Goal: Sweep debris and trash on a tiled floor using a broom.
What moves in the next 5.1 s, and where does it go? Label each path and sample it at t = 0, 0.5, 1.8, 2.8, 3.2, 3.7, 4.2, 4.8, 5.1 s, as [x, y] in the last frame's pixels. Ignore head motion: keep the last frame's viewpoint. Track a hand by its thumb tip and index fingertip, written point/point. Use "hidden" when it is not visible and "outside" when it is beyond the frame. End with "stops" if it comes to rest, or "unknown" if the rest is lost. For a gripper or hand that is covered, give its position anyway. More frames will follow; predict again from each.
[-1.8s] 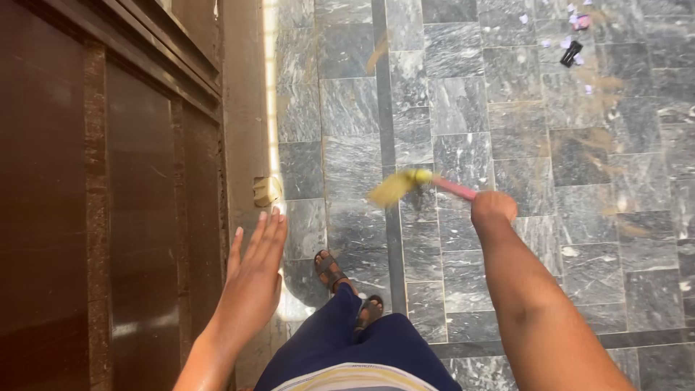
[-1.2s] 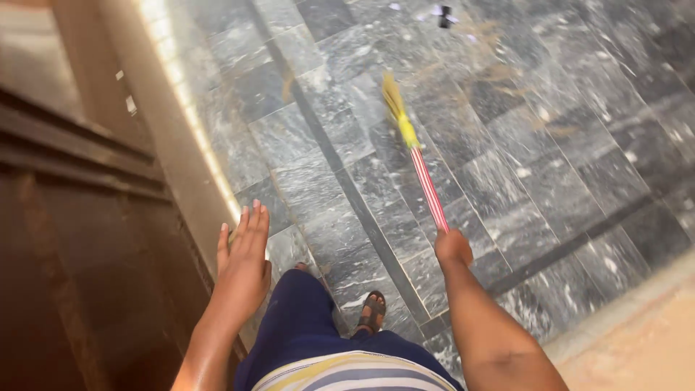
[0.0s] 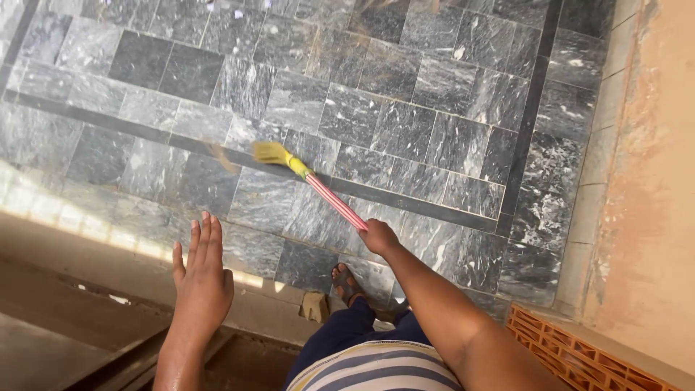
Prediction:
yellow broom with red striped handle: [307, 175] [481, 173] [424, 78] [317, 96] [395, 58] [479, 155] [330, 87] [425, 0] [502, 84]
left hand: [217, 274]/[210, 220] [274, 204]/[286, 154] [282, 119]/[294, 62] [224, 57]/[238, 4] [225, 16]/outside [252, 14]/outside [233, 33]/outside outside outside
right hand: [357, 232]/[363, 231] [471, 245]/[468, 252] [437, 167]/[447, 163] [350, 150]/[353, 149] [418, 141]/[425, 147] [462, 187]/[456, 191] [350, 138]/[352, 135] [435, 94]/[442, 83] [474, 125]/[474, 132]

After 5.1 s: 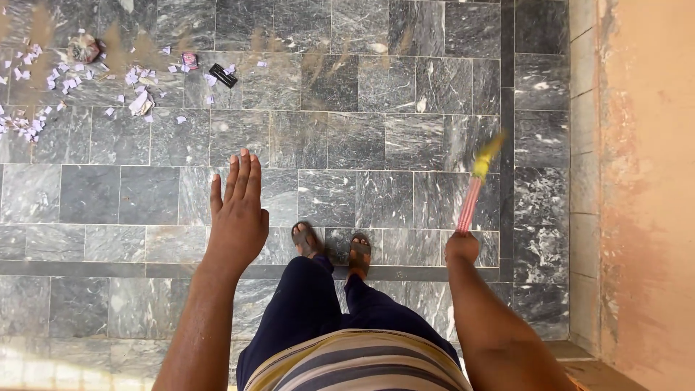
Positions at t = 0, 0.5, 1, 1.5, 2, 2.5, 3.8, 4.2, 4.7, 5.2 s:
yellow broom with red striped handle: [477, 179] [328, 165] [243, 111] [447, 137] [333, 130] [237, 81] [268, 96] [264, 13] [448, 59] [343, 46]
black rectangular wrapper: [223, 75] [223, 75] [223, 75] [223, 75] [223, 75] [223, 75] [223, 75] [171, 68] [170, 92] [170, 92]
left hand: [256, 211]/[252, 159] [203, 213]/[200, 164] [158, 177]/[154, 123] [200, 134]/[199, 77] [184, 148]/[178, 93] [178, 125]/[170, 65] [185, 75]/[175, 17] [169, 25]/outside outside [224, 11]/outside
right hand: [457, 228]/[459, 232] [356, 226]/[357, 221] [314, 187]/[314, 168] [427, 183]/[428, 190] [352, 190]/[357, 191] [311, 143]/[314, 136] [310, 134]/[313, 133] [334, 88]/[335, 72] [434, 119]/[440, 126] [372, 100]/[374, 96]

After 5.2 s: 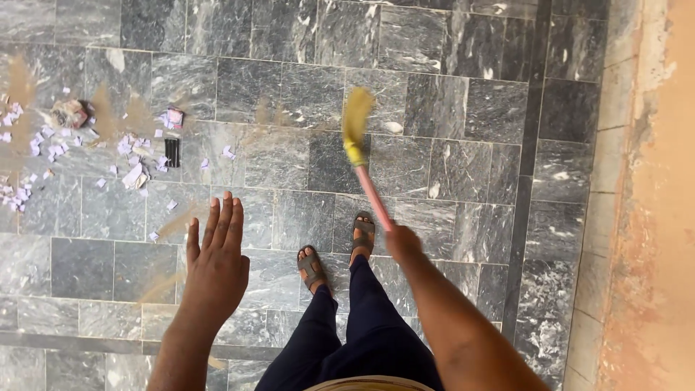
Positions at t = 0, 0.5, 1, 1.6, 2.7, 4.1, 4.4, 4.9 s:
yellow broom with red striped handle: [359, 166] [232, 169] [473, 103] [399, 128] [296, 104] [338, 41] [221, 55] [81, 72]
left hand: [237, 257]/[234, 201] [201, 253]/[188, 194] [277, 200]/[274, 138] [223, 220]/[210, 159] [61, 229]/[21, 171] outside outside outside
right hand: [388, 232]/[389, 222] [321, 214]/[313, 196] [481, 206]/[491, 193] [416, 198]/[421, 192] [348, 181]/[359, 178] [359, 71]/[368, 85] [275, 75]/[283, 74] [202, 43]/[196, 40]

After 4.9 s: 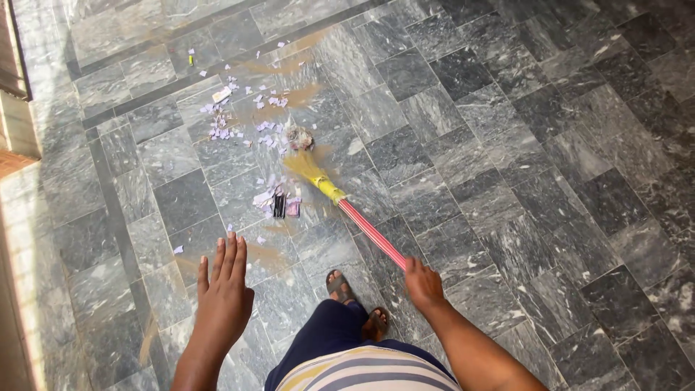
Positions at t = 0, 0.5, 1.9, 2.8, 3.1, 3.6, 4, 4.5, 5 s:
yellow broom with red striped handle: [341, 201] [373, 170] [386, 273] [388, 102] [351, 62] [421, 185] [392, 178] [335, 73] [331, 176]
small pink packet: [293, 207] [293, 207] [293, 207] [293, 207] [293, 207] [293, 207] [293, 207] [314, 158] [337, 140]
crumpled brownish ball of trash: [298, 138] [298, 138] [298, 138] [298, 138] [298, 138] [298, 138] [298, 138] [289, 87] [268, 63]
left hand: [241, 291]/[238, 239] [269, 219]/[266, 165] [466, 325]/[423, 338] [526, 192]/[488, 198] [520, 161]/[486, 163] [516, 160]/[481, 162] [506, 183]/[467, 188] [489, 204]/[444, 207] [476, 220]/[437, 227]
right hand: [412, 272]/[410, 263] [459, 251]/[463, 244] [429, 197]/[414, 196] [429, 76]/[421, 75] [415, 64]/[406, 59] [443, 122]/[432, 134] [417, 125]/[411, 134] [373, 64]/[370, 65] [404, 129]/[388, 132]

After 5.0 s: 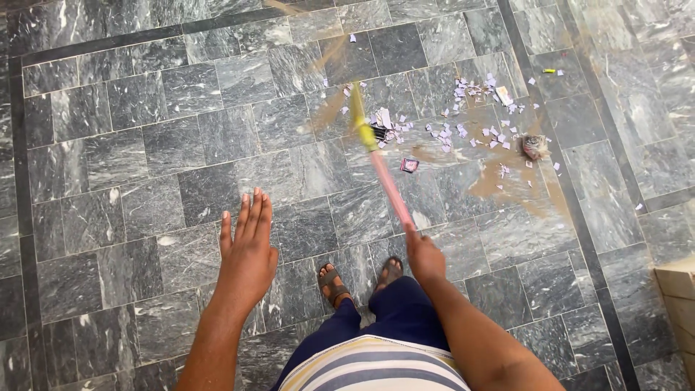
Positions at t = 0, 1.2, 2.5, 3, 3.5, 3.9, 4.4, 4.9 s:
yellow broom with red striped handle: [372, 151] [511, 109] [426, 147] [452, 71] [326, 154] [413, 157] [467, 95] [282, 150]
black rectangular wrapper: [379, 133] [379, 133] [419, 142] [518, 150] stops
small pink packet: [409, 165] [603, 171] [610, 229] stops
pile of small paper scraps: [478, 114] [479, 96] [488, 93] stops
left hand: [265, 247]/[264, 197] [314, 171]/[314, 121] [282, 138]/[281, 85] [333, 111]/[335, 57] [313, 124]/[313, 68] [300, 116]/[298, 65] [264, 111]/[267, 60] [234, 122]/[227, 67]
right hand: [409, 241]/[410, 223] [491, 187]/[501, 193] [453, 178]/[455, 178] [471, 152]/[476, 138] [400, 174]/[381, 168] [469, 179]/[471, 187] [468, 161]/[478, 167] [356, 165]/[347, 156]

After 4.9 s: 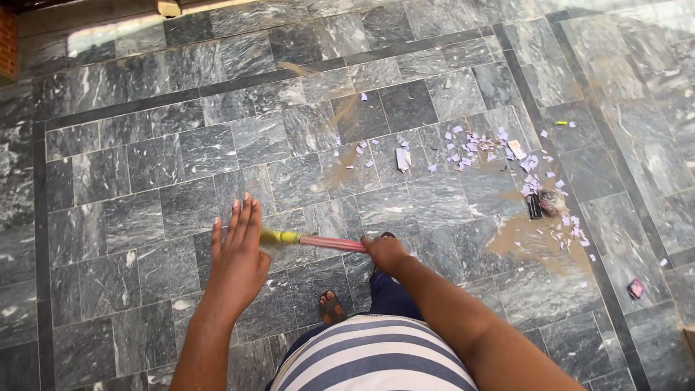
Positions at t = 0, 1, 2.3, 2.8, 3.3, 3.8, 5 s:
yellow broom with red striped handle: [300, 239] [487, 175] [364, 204] [425, 144] [285, 183] [364, 139] [261, 116]
crumpled white paper piece: [403, 159] [470, 130] [494, 123] stops
pile of small paper scraps: [494, 154] [514, 156] [521, 153] stops
left hand: [259, 254]/[253, 203] [325, 165]/[325, 117] [228, 205]/[230, 156] [216, 193]/[212, 147] [218, 174]/[211, 127] [266, 106]/[261, 59] [207, 110]/[203, 61]
right hand: [375, 253]/[366, 242] [497, 212]/[503, 219] [403, 240]/[403, 236] [404, 207]/[417, 205] [346, 206]/[336, 198] [398, 169]/[398, 174] [325, 153]/[312, 143]

